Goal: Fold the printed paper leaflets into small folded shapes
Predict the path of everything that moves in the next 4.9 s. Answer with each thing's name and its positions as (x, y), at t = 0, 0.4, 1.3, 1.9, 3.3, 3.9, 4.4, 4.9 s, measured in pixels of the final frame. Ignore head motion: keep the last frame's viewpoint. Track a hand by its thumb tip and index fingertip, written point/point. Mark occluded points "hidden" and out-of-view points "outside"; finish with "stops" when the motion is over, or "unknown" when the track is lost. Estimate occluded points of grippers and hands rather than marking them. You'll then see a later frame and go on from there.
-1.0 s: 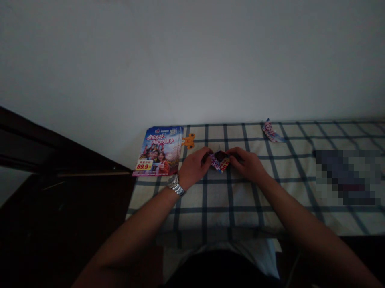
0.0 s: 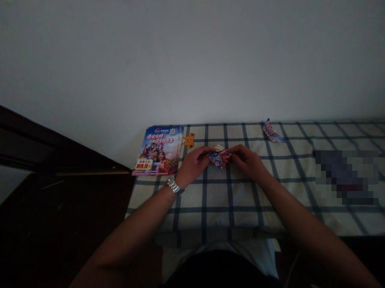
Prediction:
small folded printed leaflet: (220, 158) (220, 159) (216, 163) (215, 166) (221, 172) (222, 173) (223, 172) (221, 168)
left hand: (208, 158)/(216, 151) (212, 157)/(214, 154) (212, 153)/(212, 154) (211, 154)/(211, 158) (219, 161)/(217, 164) (221, 163)/(219, 167) (221, 161)/(219, 165) (216, 157)/(213, 161)
right hand: (232, 156)/(228, 153) (229, 158)/(227, 156) (226, 164)/(225, 161) (225, 166)/(223, 162) (225, 163)/(224, 165) (224, 165)/(223, 166) (225, 163)/(225, 166) (228, 159)/(226, 161)

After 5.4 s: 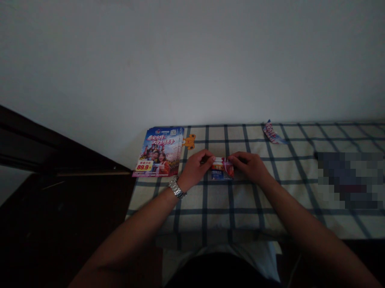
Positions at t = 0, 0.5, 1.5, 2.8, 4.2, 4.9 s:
small folded printed leaflet: (221, 168) (222, 168) (231, 166) (228, 166) (226, 172) (223, 163)
left hand: (216, 158)/(214, 161) (216, 158)/(214, 162) (213, 160)/(218, 158) (217, 162)/(215, 164) (222, 165)/(220, 167) (216, 158)/(214, 159)

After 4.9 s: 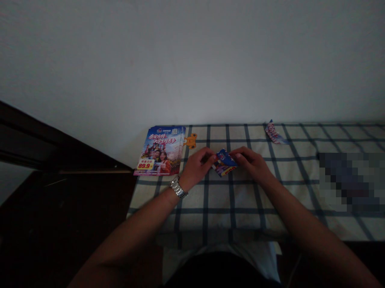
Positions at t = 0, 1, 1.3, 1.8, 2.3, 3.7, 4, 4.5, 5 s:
left hand: (217, 157)/(216, 159) (218, 160)/(215, 160) (220, 163)/(219, 154) (221, 167)/(223, 156) (220, 164)/(218, 154) (217, 161)/(217, 154) stops
right hand: (235, 155)/(231, 157) (234, 157)/(232, 154) (232, 159)/(230, 156) (230, 160)/(227, 157) (227, 164)/(224, 153) (229, 162)/(221, 153) (229, 162)/(220, 155) (228, 164)/(219, 156) (227, 165)/(221, 158)

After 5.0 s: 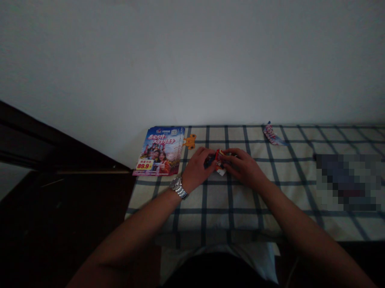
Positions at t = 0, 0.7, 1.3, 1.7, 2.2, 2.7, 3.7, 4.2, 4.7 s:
small folded printed leaflet: (218, 161) (220, 163) (222, 164) (222, 161) (220, 155) (223, 154) (221, 160) (220, 166) (219, 164)
right hand: (225, 166)/(219, 158) (229, 159)/(226, 153) (229, 160)/(227, 153) (230, 159)/(229, 153) (232, 157)/(233, 152) (231, 159)/(230, 153) (230, 159)/(228, 156) (230, 162)/(225, 160) (228, 162)/(226, 156)

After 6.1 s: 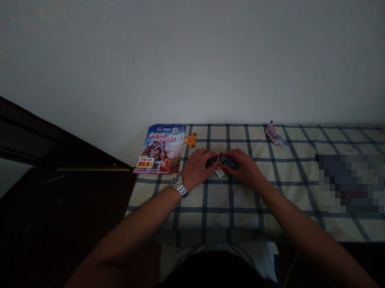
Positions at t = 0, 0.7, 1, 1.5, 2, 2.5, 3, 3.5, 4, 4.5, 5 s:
right hand: (223, 166)/(221, 156) (226, 165)/(220, 155) (226, 165)/(219, 157) (223, 166)/(219, 157) (222, 167)/(219, 159) (224, 165)/(221, 161) (227, 161)/(222, 157) (226, 163)/(222, 160) (227, 160)/(225, 157) (229, 160)/(229, 157) (230, 159)/(232, 157)

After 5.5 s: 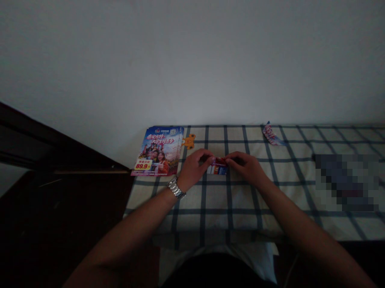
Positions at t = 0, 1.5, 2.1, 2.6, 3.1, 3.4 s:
left hand: (215, 158)/(214, 159) (218, 163)/(217, 164) (217, 161)/(215, 162) (215, 160)/(214, 160) (214, 162)/(215, 153) (217, 167)/(219, 159)

